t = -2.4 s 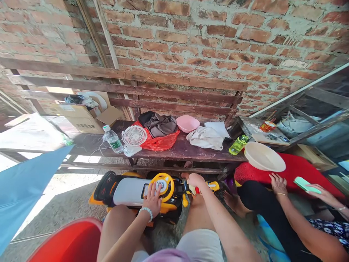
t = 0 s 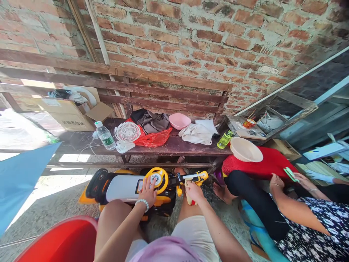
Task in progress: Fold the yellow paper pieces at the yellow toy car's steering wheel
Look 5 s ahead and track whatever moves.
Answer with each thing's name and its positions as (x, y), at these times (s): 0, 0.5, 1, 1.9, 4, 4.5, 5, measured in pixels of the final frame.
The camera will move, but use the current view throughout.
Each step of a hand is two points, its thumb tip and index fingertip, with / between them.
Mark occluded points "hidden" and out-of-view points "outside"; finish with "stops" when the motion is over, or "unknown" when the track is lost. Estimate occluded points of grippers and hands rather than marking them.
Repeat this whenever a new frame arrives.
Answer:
yellow cloth with red patch: (185, 185) (177, 179) (181, 181) (196, 183) (197, 194) (188, 192) (197, 198)
left hand: (153, 190)/(154, 179) (154, 191)/(154, 179) (156, 193)/(156, 180) (158, 195)/(155, 180) (155, 201)/(154, 184) (153, 206)/(153, 185) (155, 208)/(153, 185)

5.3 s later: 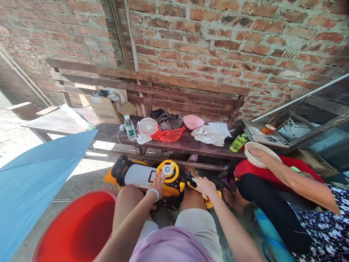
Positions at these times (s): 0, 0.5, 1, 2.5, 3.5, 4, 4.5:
yellow cloth with red patch: (201, 188) (204, 185) (210, 192) (211, 187) (190, 178) (183, 175) (187, 178)
right hand: (199, 188)/(199, 182) (205, 183)/(203, 182) (206, 188)/(206, 185) (213, 185)/(215, 187) (190, 182)/(188, 181) (181, 169)/(181, 169) (186, 169)/(186, 171)

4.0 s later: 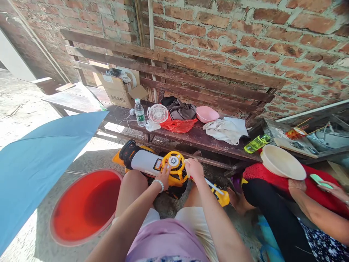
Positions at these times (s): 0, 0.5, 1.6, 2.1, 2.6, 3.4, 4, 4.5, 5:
yellow cloth with red patch: (188, 169) (192, 172) hidden (231, 214) (232, 201) (196, 165) (215, 186) (225, 198) hidden
left hand: (170, 186)/(170, 167) (171, 187)/(170, 168) (169, 184)/(170, 166) (171, 184)/(170, 167) (170, 185)/(170, 167) (168, 183)/(170, 167) (165, 181)/(169, 167) (165, 182)/(169, 167) (167, 183)/(170, 168)

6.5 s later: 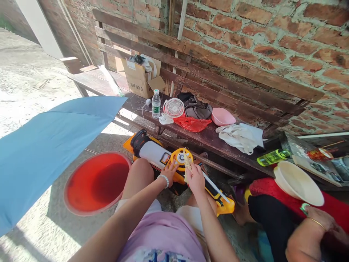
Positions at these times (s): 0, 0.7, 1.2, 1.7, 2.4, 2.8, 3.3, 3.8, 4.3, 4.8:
yellow cloth with red patch: (188, 167) (189, 183) (181, 188) (187, 178) (194, 181) (196, 163) (214, 186) (200, 172) (217, 188) (215, 185)
left hand: (173, 183)/(178, 164) (176, 183)/(180, 178) (171, 190)/(175, 188) (167, 185)/(172, 176) (175, 177)/(179, 163) (177, 181)/(179, 163) stops
right hand: (188, 170)/(189, 165) (187, 188)/(187, 189) (183, 190)/(182, 190) (188, 178)/(189, 170) (196, 181)/(196, 176) (197, 164)/(199, 158) (216, 190)/(216, 185) (202, 173)/(202, 170) (215, 190)/(217, 189) (215, 188)/(216, 186)

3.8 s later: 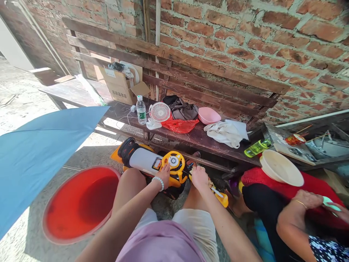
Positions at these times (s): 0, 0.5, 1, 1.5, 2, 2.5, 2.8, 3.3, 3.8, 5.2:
yellow cloth with red patch: (193, 173) (210, 187) (208, 184) (195, 174) (201, 179) (202, 177) (168, 152) (168, 152) (180, 153) (170, 174)
left hand: (170, 185)/(171, 166) (170, 185)/(171, 167) (170, 185)/(171, 165) (168, 184)/(170, 166) (166, 185)/(170, 168) (167, 185)/(169, 168) (166, 184)/(169, 170) (164, 185)/(169, 168) (164, 184)/(169, 168) (161, 177)/(166, 166)
right hand: (194, 173)/(194, 171) (209, 188)/(211, 187) (208, 186)/(209, 184) (195, 174)/(195, 173) (200, 182)/(200, 177) (201, 172)/(202, 169) (167, 159)/(165, 153) (169, 155)/(166, 153) (180, 157)/(178, 154) (170, 184)/(164, 178)

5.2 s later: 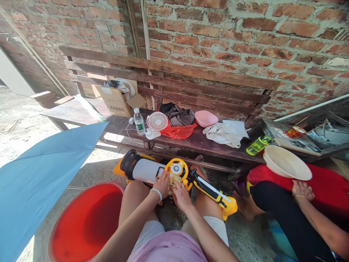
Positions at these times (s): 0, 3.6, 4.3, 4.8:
yellow cloth with red patch: (174, 183) (200, 185) (196, 186) hidden
left hand: (166, 187)/(169, 175) (174, 189)/(170, 170) (167, 186)/(170, 170) (170, 180)/(169, 168)
right hand: (176, 194)/(169, 188) (201, 175)/(199, 176) (198, 177)/(199, 179) unknown

